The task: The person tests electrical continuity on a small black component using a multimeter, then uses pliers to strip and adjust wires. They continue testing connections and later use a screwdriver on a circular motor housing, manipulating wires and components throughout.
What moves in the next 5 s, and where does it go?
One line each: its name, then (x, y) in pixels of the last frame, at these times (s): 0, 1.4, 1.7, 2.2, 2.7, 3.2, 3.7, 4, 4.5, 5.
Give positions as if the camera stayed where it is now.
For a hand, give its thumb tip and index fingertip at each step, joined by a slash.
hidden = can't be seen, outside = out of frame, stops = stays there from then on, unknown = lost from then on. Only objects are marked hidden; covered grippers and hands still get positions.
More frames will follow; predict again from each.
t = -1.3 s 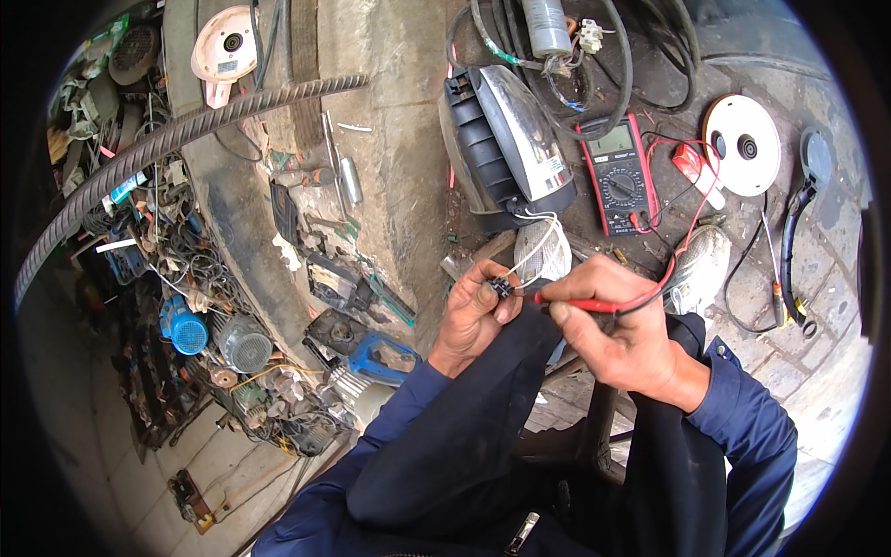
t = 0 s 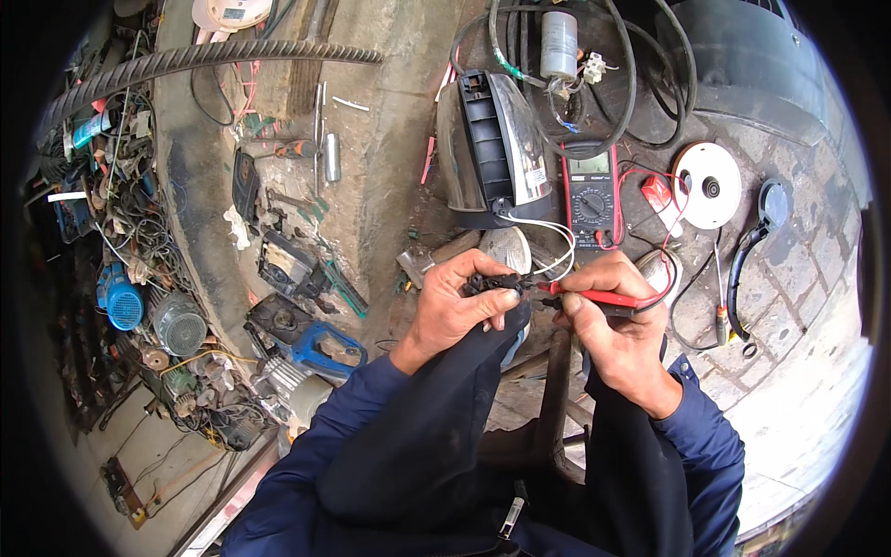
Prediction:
small black switch component: (494, 284) (500, 285) (515, 287) (525, 280) (523, 271) hidden hidden hidden (272, 84) (272, 84)
red and black multimeter probes: (596, 297) (599, 304) (695, 260) (694, 268) (705, 265) stops
left hand: (509, 295)/(506, 278) (516, 295)/(510, 278) (529, 301)/(531, 279) (550, 305)/(561, 278) (531, 277)/(548, 263) (547, 269)/(563, 254) (317, 153)/(317, 124) (286, 76)/(279, 64) (260, 107)/(254, 98) (507, 137)/(497, 131)
right hand: (570, 301)/(564, 287) (563, 304)/(560, 293) (688, 249)/(677, 253) (695, 258)/(686, 262) (681, 288)/(685, 284) (632, 283)/(633, 269) (603, 268)/(604, 256) stops

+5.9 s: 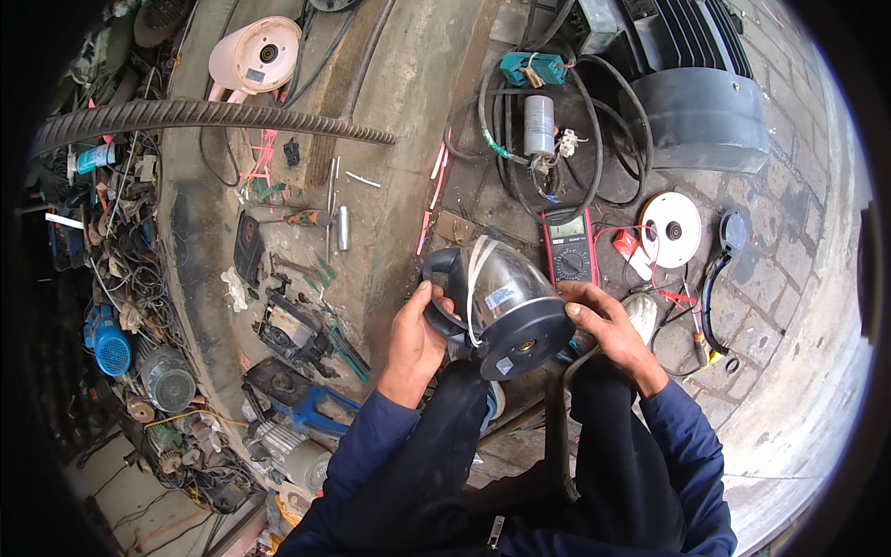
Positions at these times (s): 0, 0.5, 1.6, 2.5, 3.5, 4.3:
steel electric kettle with black base: (504, 306) (522, 302) (519, 301) (483, 280) (496, 284) (528, 280)
orange and black screwdriver: (697, 333) (697, 333) (697, 333) (697, 333) (681, 406) (528, 344)
left hand: (421, 283)/(437, 291) (435, 284)/(452, 289) (494, 340)/(462, 270) (466, 312)/(448, 268) (476, 315)/(452, 265) (495, 314)/(462, 258)
right hand: (568, 310)/(561, 287) (562, 306)/(567, 272) (557, 275)/(560, 251) (714, 368)/(705, 376) (670, 429)/(679, 424) (629, 379)/(655, 349)

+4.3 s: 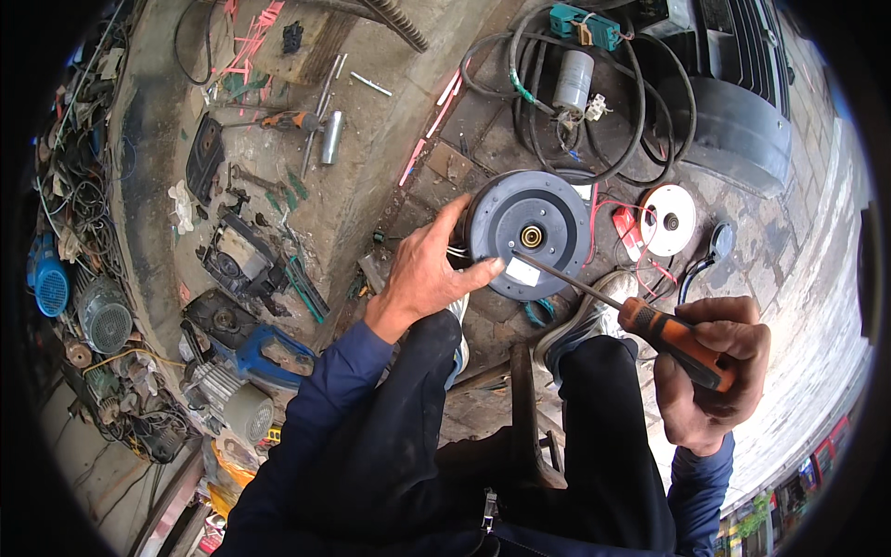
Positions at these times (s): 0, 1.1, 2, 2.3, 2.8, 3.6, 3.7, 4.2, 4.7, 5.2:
steel electric kettle with black base: (528, 235) (541, 242) stops
orange and black screwdriver: (633, 315) (588, 318) (603, 309) (615, 298) (613, 297) (635, 301) (641, 301) (673, 299) (664, 305) (674, 304)
left hand: (498, 265)/(464, 196) (508, 273)/(480, 198) (514, 271)/(486, 196) (515, 270)/(487, 195) (515, 270)/(486, 195) (512, 268)/(482, 194) stops
right hand: (665, 361)/(705, 336) (636, 374)/(663, 344) (663, 373)/(689, 334) (671, 365)/(713, 313) (667, 369)/(709, 319) (682, 351)/(718, 318) (690, 350)/(728, 323) (713, 339)/(739, 321) (685, 342)/(729, 316) (668, 360)/(700, 329)

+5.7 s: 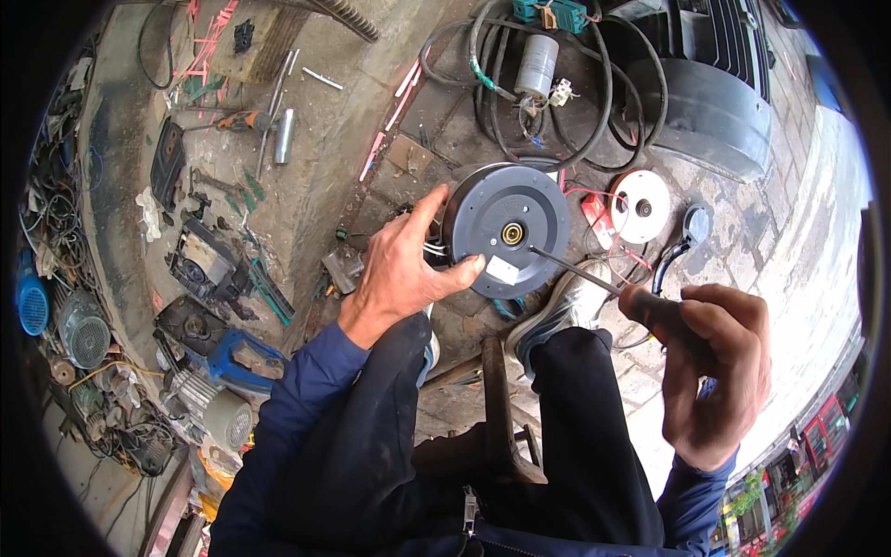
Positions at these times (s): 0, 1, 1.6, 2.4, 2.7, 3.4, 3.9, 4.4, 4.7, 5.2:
orange and black screwdriver: (629, 299) (632, 300) (635, 297) (647, 262) (644, 258) (626, 272) (637, 259) (639, 257) (644, 266) (649, 260)
right hand: (659, 341)/(684, 312) (666, 342)/(691, 303) (666, 333)/(704, 303) (694, 316)/(726, 295) (691, 309)/(721, 286) (652, 324)/(678, 301) (678, 304)/(700, 276) (682, 308)/(702, 265) (685, 317)/(703, 273) (673, 307)/(701, 262)

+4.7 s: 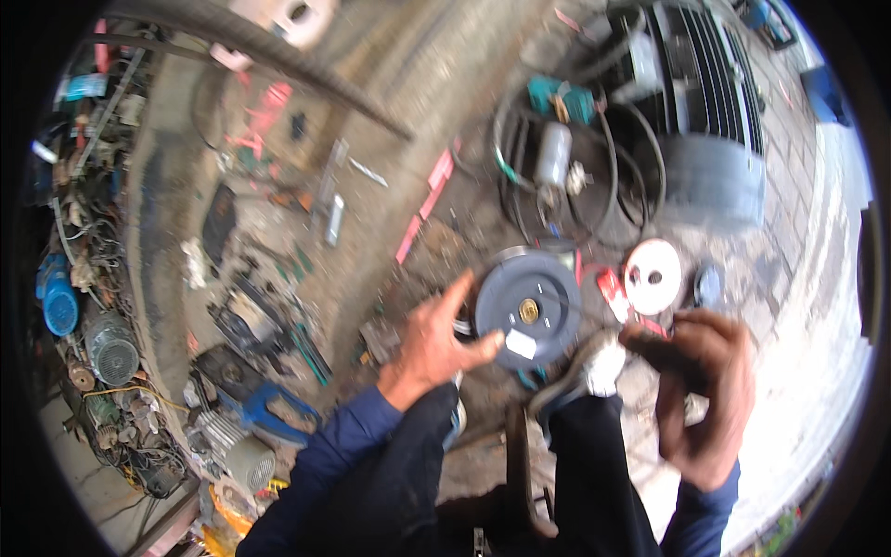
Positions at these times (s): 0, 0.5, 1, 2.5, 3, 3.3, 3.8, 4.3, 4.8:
left hand: (497, 338)/(467, 273) (500, 335)/(467, 271) (497, 336)/(466, 272) (505, 343)/(477, 275) (514, 342)/(482, 272) (517, 343)/(485, 272) (509, 348)/(486, 279) (505, 345)/(481, 276) (502, 346)/(484, 276)
right hand: (673, 376)/(682, 338) (662, 369)/(682, 329) (670, 375)/(682, 323) (560, 305)/(572, 295) (565, 299)/(574, 292) (566, 299)/(576, 295) (561, 314)/(572, 303) (557, 301)/(572, 297) (555, 304)/(569, 300)

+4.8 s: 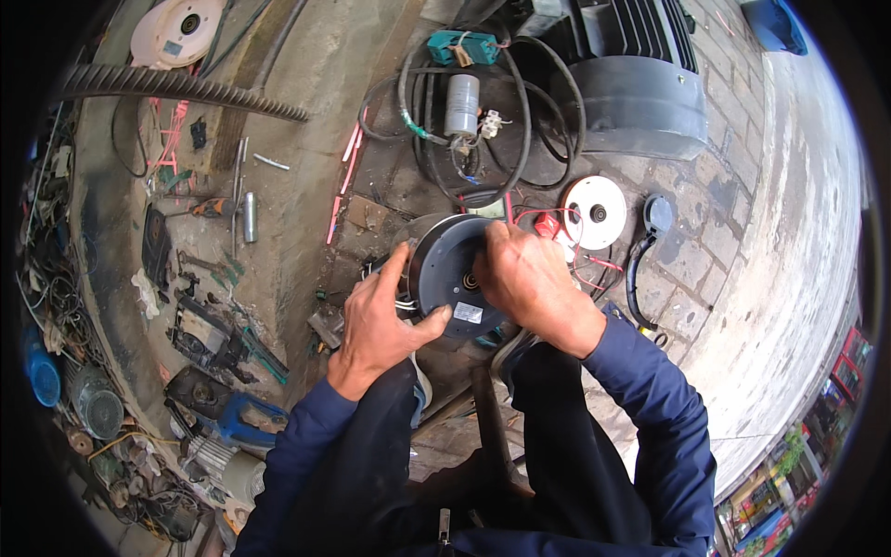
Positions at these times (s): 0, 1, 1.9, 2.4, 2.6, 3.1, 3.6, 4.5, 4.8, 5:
right hand: (484, 257)/(499, 250) (475, 271)/(489, 254) (473, 267)/(490, 251) (550, 258)/(556, 257) (538, 258)/(547, 259) (557, 253)/(557, 249) (494, 292)/(505, 282) (498, 292)/(514, 292) (501, 296)/(517, 296) (504, 300)/(515, 294)

